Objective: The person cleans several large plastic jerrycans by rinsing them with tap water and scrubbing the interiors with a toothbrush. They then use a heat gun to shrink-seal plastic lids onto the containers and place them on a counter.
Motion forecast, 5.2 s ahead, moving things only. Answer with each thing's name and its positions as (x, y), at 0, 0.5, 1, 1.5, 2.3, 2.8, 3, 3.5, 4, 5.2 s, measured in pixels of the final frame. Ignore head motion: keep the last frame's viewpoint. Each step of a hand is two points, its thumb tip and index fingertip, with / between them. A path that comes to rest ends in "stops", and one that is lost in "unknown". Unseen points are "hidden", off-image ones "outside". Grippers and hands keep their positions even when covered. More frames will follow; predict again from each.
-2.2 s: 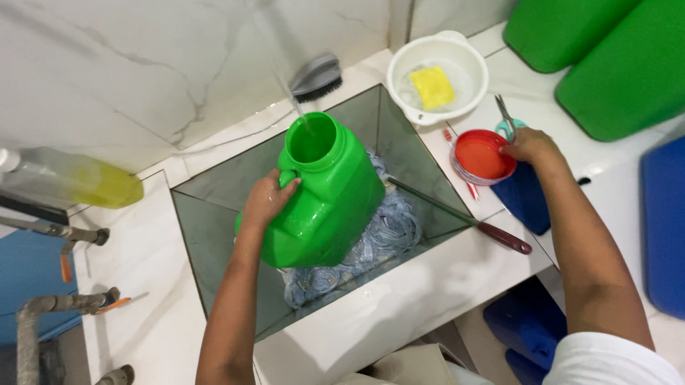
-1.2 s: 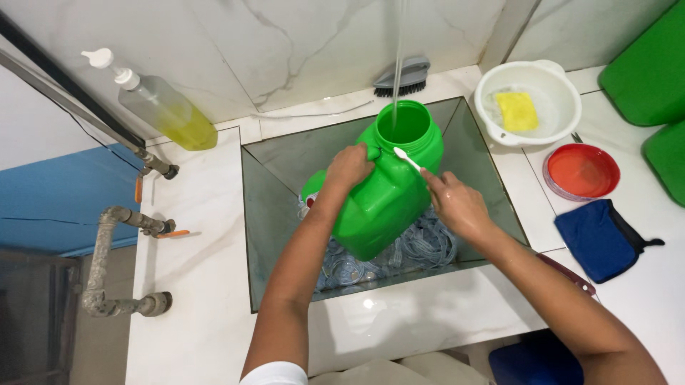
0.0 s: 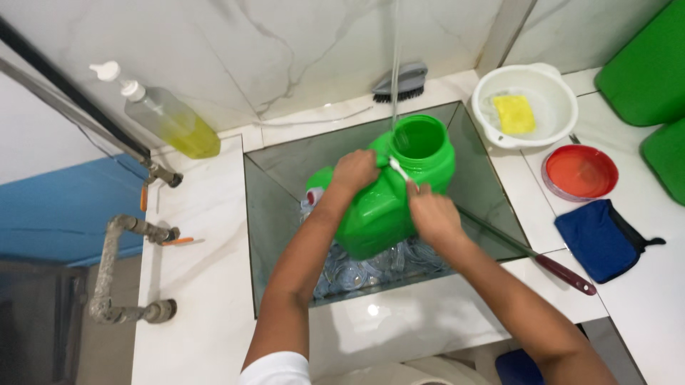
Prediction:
green jerrycan with open wide mouth: (387, 190) (386, 190) (377, 193) (377, 195) (381, 198) (317, 145) (341, 167) (327, 183) (336, 188) (313, 87)
red and white toothbrush: (406, 176) (395, 165) (418, 179) (541, 201) stops
left hand: (377, 168)/(373, 163) (369, 164)/(365, 159) (365, 167)/(358, 163) (370, 165)/(355, 159) (367, 167)/(365, 168) (262, 216)/(278, 218) (270, 234)/(288, 232) (220, 248)/(239, 241) (220, 241)/(242, 235) outside
right hand: (418, 196)/(414, 176) (412, 195)/(404, 173) (449, 207)/(433, 183) (433, 130)/(426, 124) (375, 165)/(376, 136) (353, 56)/(365, 20) (366, 56)/(379, 41) (365, 74)/(383, 66) (372, 79)/(394, 78) (348, 124)/(333, 128)

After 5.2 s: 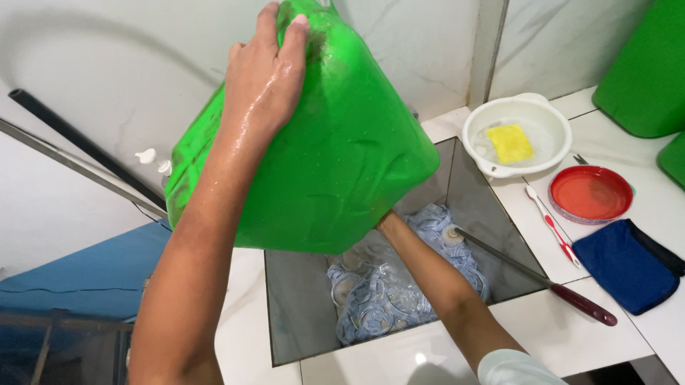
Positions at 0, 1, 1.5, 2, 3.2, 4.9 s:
green jerrycan with open wide mouth: (310, 144) (355, 261) (299, 256) (290, 259) hidden hidden
left hand: (294, 30)/(272, 11) (336, 254)/(329, 244) (258, 274)/(242, 291) (227, 263)/(209, 282) unknown
right hand: (353, 170)/(342, 174) (398, 197)/(397, 179) (368, 179)/(367, 181) (399, 199)/(404, 203) unknown

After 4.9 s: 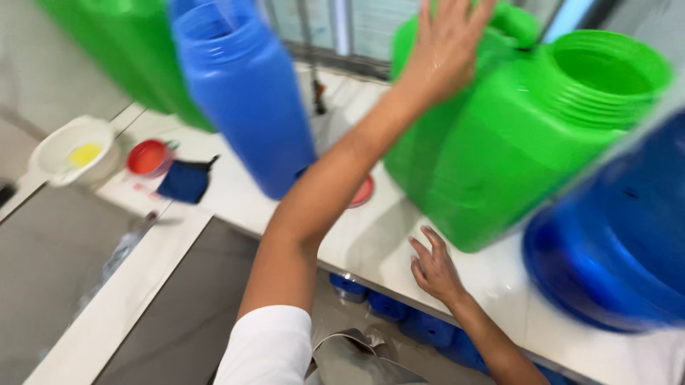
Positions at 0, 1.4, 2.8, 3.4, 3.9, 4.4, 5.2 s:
green jerrycan with open wide mouth: (508, 134) hidden (386, 118) stops
red jerrycan lid: (149, 158) (113, 173) (336, 236) (349, 221) stops
red jerrycan lid with printed seal: (361, 190) (361, 190) (361, 190) (355, 188) (284, 202) (222, 151) (151, 68)
left hand: (465, 40)/outside outside (201, 149)/(209, 143) (349, 216)/(354, 206) (271, 213)/(275, 204) (205, 150)/(215, 142) (124, 74)/(140, 52)
right hand: (413, 258)/(411, 238) (144, 193)/(140, 197) (373, 242)/(376, 232) (351, 138)/(356, 130) (298, 88)/(299, 78) (294, 83)/(298, 64) (287, 83)/(292, 54)

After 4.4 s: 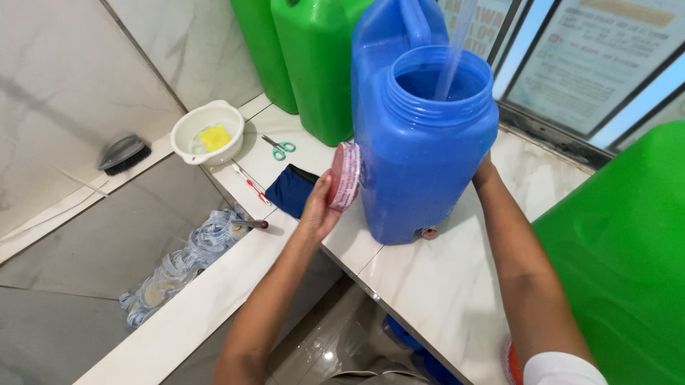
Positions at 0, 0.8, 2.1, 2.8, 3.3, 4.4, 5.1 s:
red jerrycan lid with printed seal: (344, 175) (317, 86) (358, 33) (367, 37) (364, 38) stops
left hand: (328, 172)/(338, 163) (296, 92)/(309, 63) (339, 49)/(353, 21) (356, 45)/(358, 12) (354, 46)/(358, 12) (353, 44)/(353, 11) (347, 46)/(350, 14)
right hand: (443, 121)/(452, 98) (438, 121)/(453, 88) (455, 159)/(469, 130) (439, 118)/(446, 95) (441, 117)/(446, 99) (444, 114)/(451, 94) (442, 144)/(454, 119)

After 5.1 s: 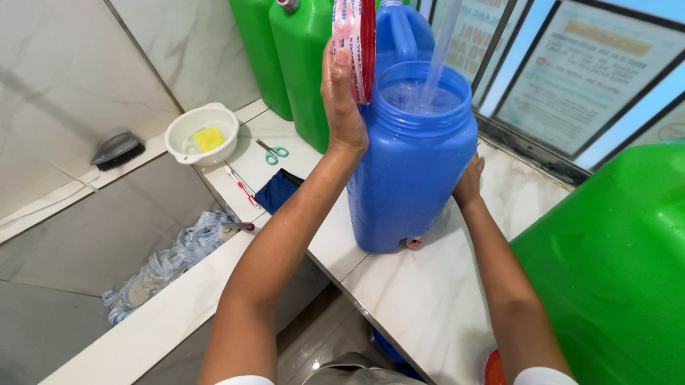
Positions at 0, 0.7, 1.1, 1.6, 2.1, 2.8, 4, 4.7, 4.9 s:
red jerrycan lid with printed seal: (354, 49) (356, 50) (357, 48) (358, 48) (358, 47) (370, 45) (433, 96) (448, 107) (448, 107)
left hand: (340, 58)/(346, 28) (341, 61)/(349, 29) (343, 61)/(349, 28) (343, 66)/(347, 32) (346, 66)/(351, 32) (364, 66)/(359, 33) (418, 94)/(407, 56) (353, 27)/(378, 23) (366, 53)/(391, 54)
right hand: (434, 158)/(446, 134) (438, 174)/(462, 147) (437, 145)/(440, 126) (435, 141)/(441, 119) (430, 140)/(440, 117) (447, 183)/(472, 165) (465, 66)/(442, 61) (386, 200)/(448, 173) (369, 211)/(431, 197)

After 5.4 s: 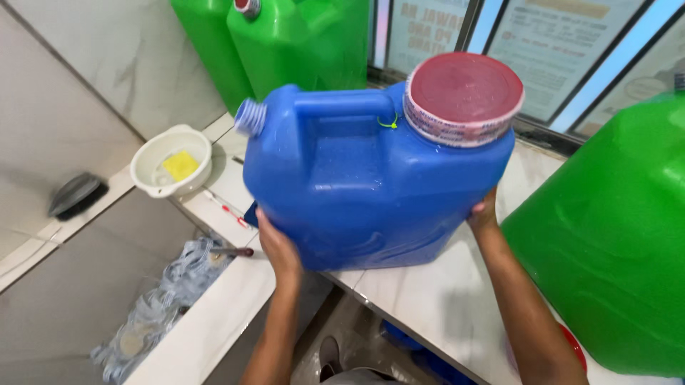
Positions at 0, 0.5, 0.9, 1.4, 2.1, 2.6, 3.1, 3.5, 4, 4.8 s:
large blue jerrycan: (369, 176) (352, 186) (344, 137) (382, 82) (398, 82) (400, 82) (402, 81) (369, 96) hidden hidden
green jerrycan with red lid and red spout cap: (300, 48) (300, 48) (300, 48) (300, 48) (303, 56) (332, 66) (332, 66) (332, 66) hidden hidden
left hand: (259, 213)/(277, 197) (282, 282)/(252, 239) (333, 234)/(289, 209) (380, 143)/(346, 116) (309, 84)/(277, 63) (242, 45)/(203, 39) (249, 28)/(203, 25) (280, 161)/(256, 130) outside outside
right hand: (468, 205)/(486, 149) (401, 251)/(434, 226) (402, 163)/(417, 139) (396, 127)/(427, 105) (374, 149)/(426, 127) (379, 151)/(429, 130) (381, 151)/(437, 131) (349, 152)/(388, 139) outside outside

